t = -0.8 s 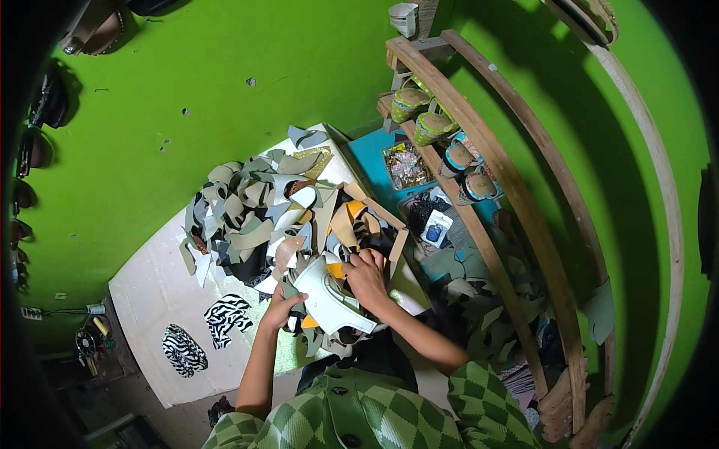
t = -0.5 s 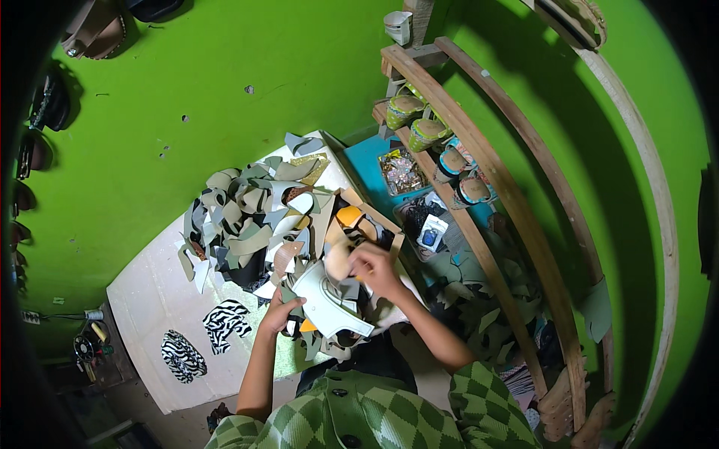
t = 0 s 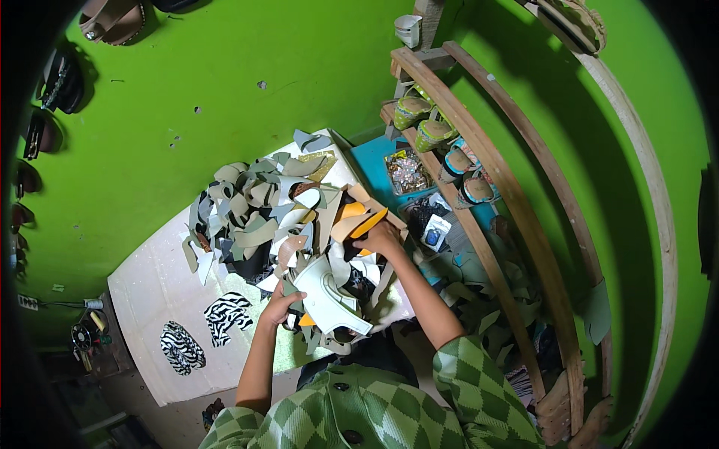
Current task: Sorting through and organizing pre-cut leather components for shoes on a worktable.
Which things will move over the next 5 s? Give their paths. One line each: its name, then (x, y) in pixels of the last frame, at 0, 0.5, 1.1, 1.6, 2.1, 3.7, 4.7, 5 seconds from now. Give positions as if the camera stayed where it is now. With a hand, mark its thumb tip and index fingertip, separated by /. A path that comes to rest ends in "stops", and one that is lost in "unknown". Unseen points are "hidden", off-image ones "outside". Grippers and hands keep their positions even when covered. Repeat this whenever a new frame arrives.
bunch of mixed leather cutouts: (322, 301) (333, 297) (331, 291) (337, 294) (338, 289) (338, 303) (319, 296) (324, 289)
left hand: (303, 296)/(298, 275) (304, 289)/(302, 274) (289, 294)/(288, 273) (320, 273)/(320, 267) (315, 285)/(312, 267) (338, 312)/(331, 293) (311, 331)/(306, 278) (311, 314)/(313, 280)
right hand: (354, 246)/(364, 218) (373, 250)/(386, 224) (371, 271)/(371, 263) (356, 279)/(358, 268) (378, 279)/(388, 253) (372, 273)/(376, 268) (327, 313)/(333, 270) (332, 295)/(331, 269)

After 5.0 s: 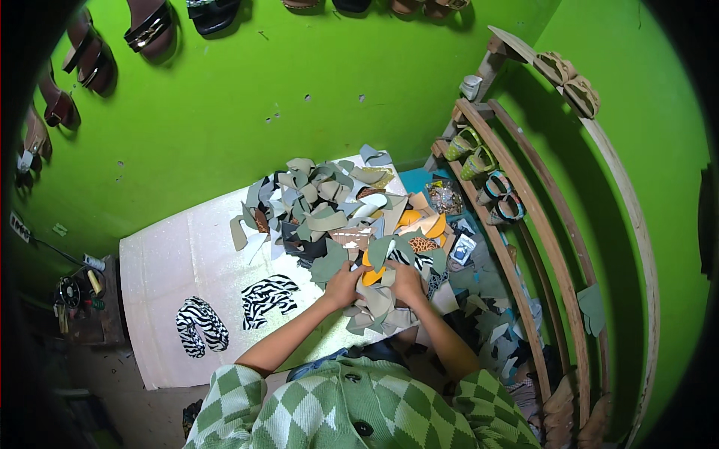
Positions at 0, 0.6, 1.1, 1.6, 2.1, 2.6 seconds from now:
bunch of mixed leather cutouts: (374, 281) (348, 176) (351, 194) (342, 191) (352, 189) (352, 189)
left hand: (362, 301)/(371, 268) (335, 155)/(337, 141) (337, 197)/(346, 181) (334, 208)/(342, 182) (371, 245)/(373, 232) (373, 252)/(366, 247)
right hand: (383, 285)/(384, 262) (360, 168)/(358, 142) (357, 202)/(359, 181) (395, 237)/(395, 221) (403, 289)/(405, 280) (395, 286)/(400, 280)

